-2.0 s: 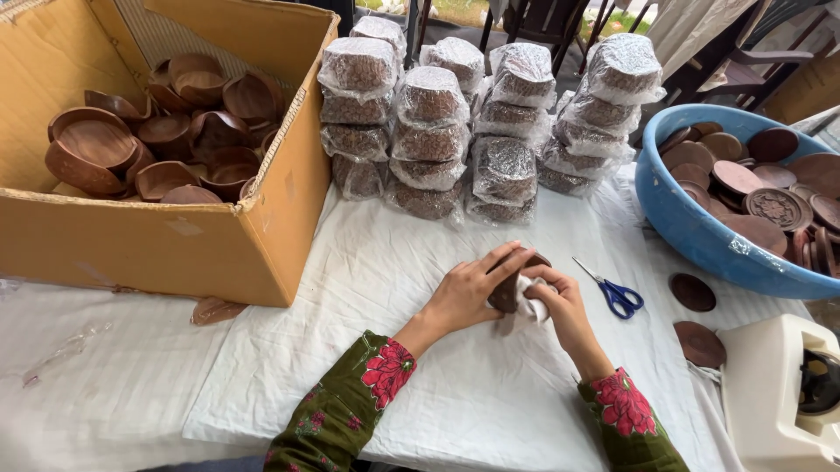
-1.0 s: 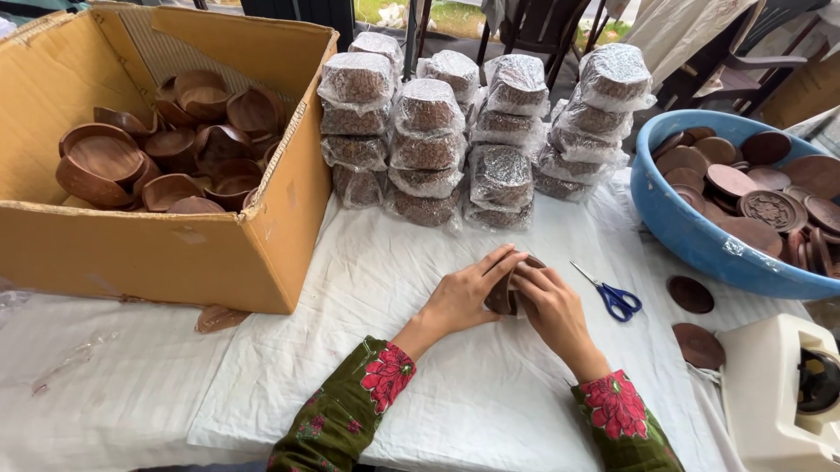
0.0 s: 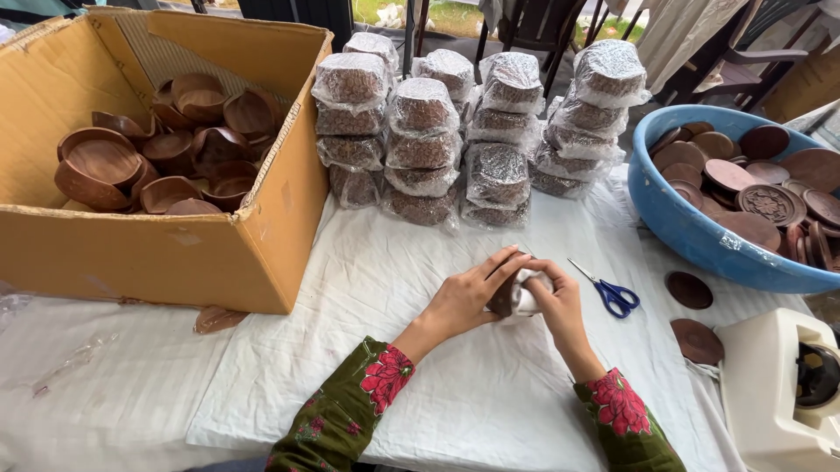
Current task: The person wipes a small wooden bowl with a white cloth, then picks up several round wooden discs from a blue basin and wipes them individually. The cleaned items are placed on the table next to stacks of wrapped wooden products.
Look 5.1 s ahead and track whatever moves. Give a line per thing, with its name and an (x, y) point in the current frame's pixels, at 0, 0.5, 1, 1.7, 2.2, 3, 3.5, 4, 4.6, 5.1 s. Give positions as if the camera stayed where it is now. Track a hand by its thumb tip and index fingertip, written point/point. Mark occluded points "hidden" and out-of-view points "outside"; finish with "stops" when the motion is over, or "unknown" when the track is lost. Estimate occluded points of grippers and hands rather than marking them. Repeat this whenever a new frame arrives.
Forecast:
small wooden bowl: (512, 285) (513, 286) (507, 279) (513, 284) (510, 283) (513, 283) (501, 285) (487, 312) stops
white cloth: (528, 294) (522, 323) (507, 297) (524, 319) (526, 305) (514, 305) (548, 274) (528, 284) (500, 271) (524, 287)
left hand: (504, 315)/(521, 253) (500, 317)/(521, 255) (498, 319)/(508, 245) (509, 318)/(530, 260) (503, 316)/(525, 258) (498, 317)/(514, 251) (495, 324)/(486, 243) (507, 278)/(500, 249) (469, 239)/(475, 243) (509, 282)/(504, 269)
right hand: (530, 282)/(521, 269) (517, 305)/(511, 302) (507, 300)/(500, 282) (525, 296)/(525, 289) (527, 289)/(515, 291) (516, 300)/(513, 293) (563, 280)/(556, 281) (555, 267)/(539, 251) (538, 278)/(532, 264) (546, 275)/(547, 247)

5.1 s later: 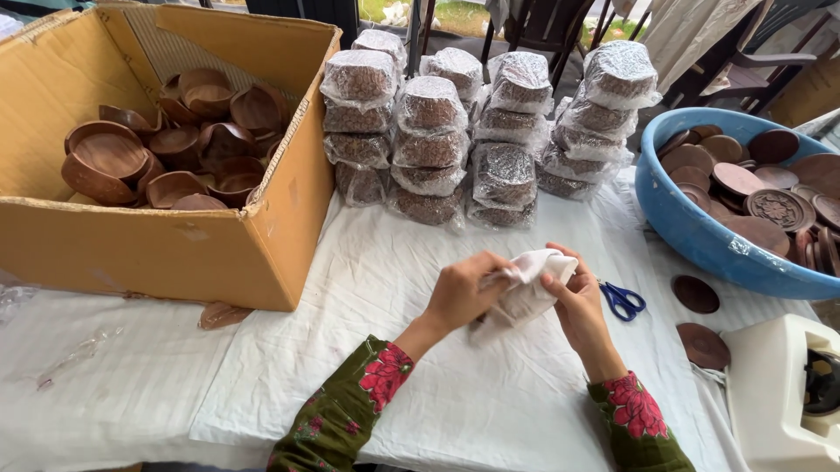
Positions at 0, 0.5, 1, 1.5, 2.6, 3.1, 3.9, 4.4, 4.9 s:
small wooden bowl: (488, 315) (488, 315) (488, 315) (488, 315) (488, 315) (501, 300) stops
white cloth: (528, 286) (517, 284) (525, 289) (540, 297) (518, 286) (458, 230) (463, 238) stops
small dark wooden disc: (696, 294) (696, 294) (696, 294) (696, 294) (696, 294) (696, 294) (685, 283) (680, 286) (652, 296)
left hand: (512, 280)/(508, 267) (504, 268)/(507, 262) (515, 285)/(519, 258) (518, 305)/(524, 273) (516, 289)/(514, 262) (455, 233)/(444, 226) (462, 240)/(448, 232) stops
right hand: (549, 274)/(551, 246) (536, 274)/(534, 264) (550, 274)/(544, 259) (542, 285)/(539, 271) (530, 292)/(527, 274) (529, 290)/(522, 265) (661, 281)/(692, 273) (659, 284)/(693, 278) (662, 294)/(669, 279)

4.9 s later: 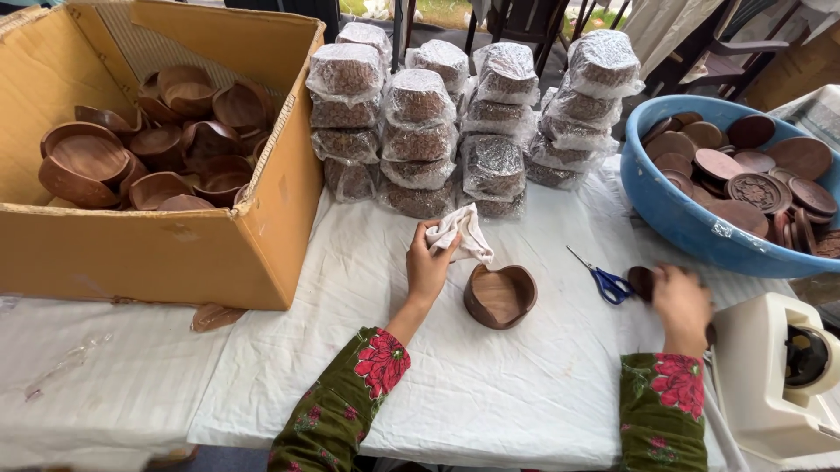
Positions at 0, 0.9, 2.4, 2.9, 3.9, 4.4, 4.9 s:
reddish-brown wooden disc: (709, 334) hidden (642, 270) (642, 277) (621, 276) stops
blue plastic basin: (738, 186) (738, 186) (738, 186) (738, 186) (738, 186) (756, 182) (754, 179)
right hand: (651, 280)/(658, 265) (661, 297)/(677, 276) (637, 277)/(668, 252) (662, 267)/(661, 263) (651, 254)/(681, 239) (664, 235)/(694, 215) (662, 232)/(680, 211)

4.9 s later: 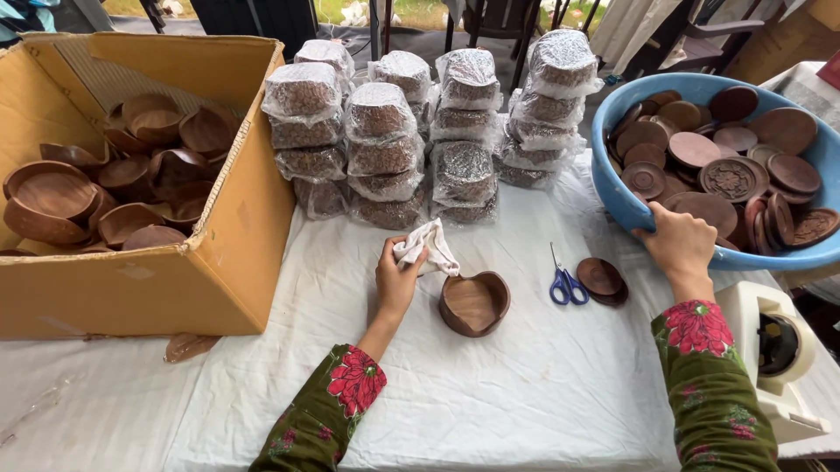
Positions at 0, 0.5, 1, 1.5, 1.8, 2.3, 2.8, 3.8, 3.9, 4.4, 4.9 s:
right hand: (633, 230)/(649, 208) (637, 217)/(663, 201) (728, 254)/(768, 199) (743, 227)/(770, 197) (788, 175)/(777, 184) (738, 203)/(753, 217) (727, 211)/(741, 204) (720, 221)/(742, 215) (749, 205)/(778, 206) (714, 222)/(749, 214) (744, 244)/(775, 244)

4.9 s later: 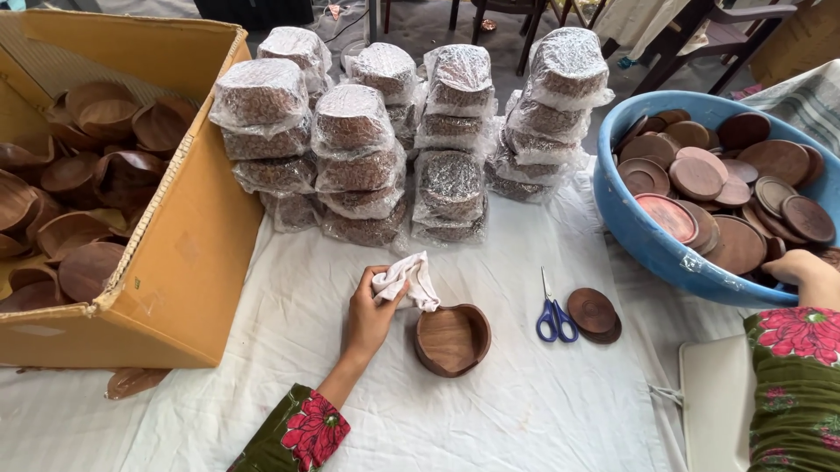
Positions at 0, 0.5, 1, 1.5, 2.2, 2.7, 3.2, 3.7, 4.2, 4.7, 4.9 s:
carved wooden disc: hidden hidden hidden (782, 198) (548, 282) stops
dark maroon wooden disc: hidden hidden hidden hidden (614, 302) (625, 284) stops
large carved wooden disc: hidden hidden hidden hidden hidden hidden hidden hidden (736, 259) (776, 234) (794, 226)
small brown wooden disc: hidden hidden hidden hidden hidden hidden hidden hidden hidden (828, 218) outside
right hand: (756, 262)/(789, 263) (731, 264)/(773, 226) (766, 267)/(768, 230) (817, 210)/(805, 198) (623, 328)/(602, 312) (797, 272)/(804, 260) (731, 273)/(746, 276) (714, 256)/(724, 281) (744, 241)/(739, 251) (814, 211)/(832, 215) (823, 219)/outside

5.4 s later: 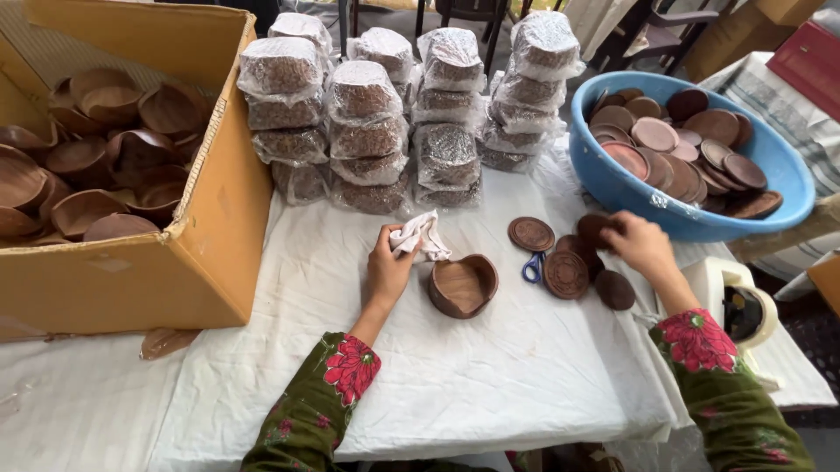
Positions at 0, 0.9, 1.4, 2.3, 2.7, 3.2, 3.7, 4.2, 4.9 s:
white cloth: (419, 236) (420, 232) (419, 230) (478, 248) (467, 251) (456, 238) (447, 250) (502, 208) (442, 255)
small brown wooden disc: (597, 231) (577, 246) (574, 228) (473, 215) (457, 224) (439, 224) (430, 239) (436, 243) hidden
left hand: (420, 240)/(405, 230) (421, 236)/(405, 227) (420, 235)/(405, 225) (459, 236)/(456, 217) (459, 237)/(455, 233) (445, 233)/(423, 203) (411, 214)/(447, 201) (412, 213)/(448, 202) (412, 207)/(438, 181)
right hand: (599, 228)/(605, 222) (568, 244)/(585, 237) (570, 228)/(577, 200) (474, 221)/(482, 192) (479, 224)/(470, 214) (461, 253)/(461, 209) (457, 255)/(453, 216) (516, 225)/(528, 191) (467, 273)/(436, 238)

